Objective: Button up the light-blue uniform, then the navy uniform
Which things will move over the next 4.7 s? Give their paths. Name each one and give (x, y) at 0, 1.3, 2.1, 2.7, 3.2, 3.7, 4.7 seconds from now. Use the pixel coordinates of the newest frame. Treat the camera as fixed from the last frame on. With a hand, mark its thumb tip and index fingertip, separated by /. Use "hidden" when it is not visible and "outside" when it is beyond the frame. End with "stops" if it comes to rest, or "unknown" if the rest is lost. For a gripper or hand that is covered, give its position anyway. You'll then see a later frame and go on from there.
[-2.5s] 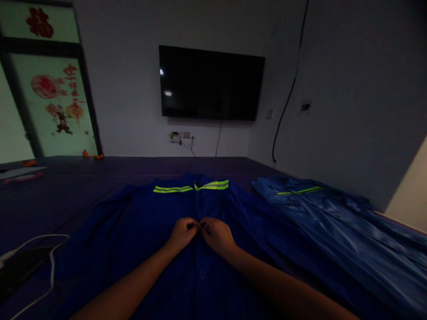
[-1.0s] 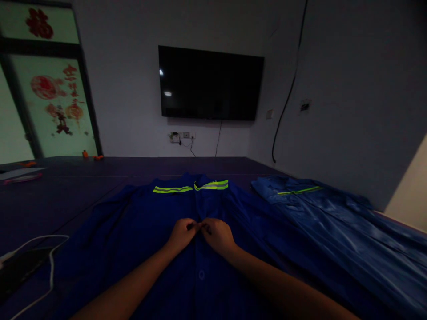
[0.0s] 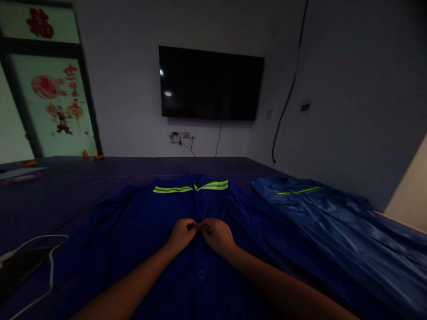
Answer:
left hand: (201, 224)/(198, 234) (201, 224)/(198, 234) (201, 224)/(199, 233) (203, 250)/(197, 263) (206, 275)/(199, 278) (206, 264)/(196, 279) (203, 264)/(194, 282)
right hand: (204, 229)/(202, 230) (204, 229)/(201, 230) (204, 229)/(200, 229) (203, 237)/(198, 230) (209, 270)/(202, 274) (205, 290)/(206, 278) (201, 290)/(206, 275)

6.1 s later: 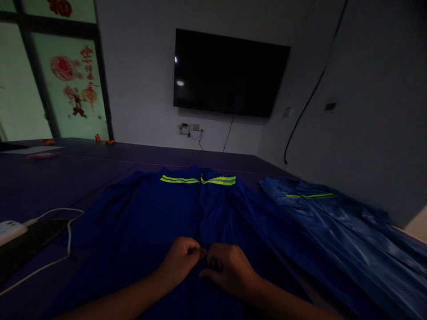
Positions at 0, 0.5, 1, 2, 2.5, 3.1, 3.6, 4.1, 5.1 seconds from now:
left hand: (206, 249)/(200, 264) (210, 248)/(200, 264) (208, 252)/(201, 262) (209, 252)/(202, 265) (203, 257)/(200, 267) (205, 257)/(202, 267) (205, 259)/(201, 269) (207, 259)/(203, 269) (220, 276)/(205, 280)
right hand: (202, 278)/(208, 268) (206, 272)/(206, 266) (207, 270)/(211, 275) (207, 269)/(211, 273) (209, 269)/(208, 273) (206, 271)/(207, 270) (204, 268)/(210, 267) (206, 264)/(211, 265) outside

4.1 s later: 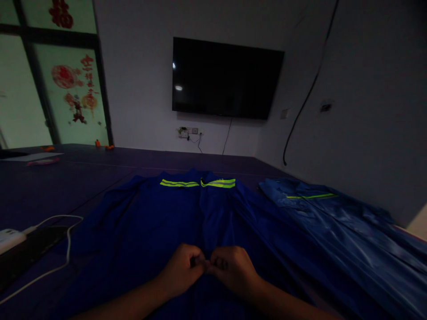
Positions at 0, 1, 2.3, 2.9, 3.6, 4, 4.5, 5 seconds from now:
left hand: (208, 263)/(204, 274) (221, 281)/(206, 285) outside outside (202, 314)/(197, 319) outside outside (196, 313)/(202, 312)
right hand: (208, 269)/(212, 270) outside outside outside unknown

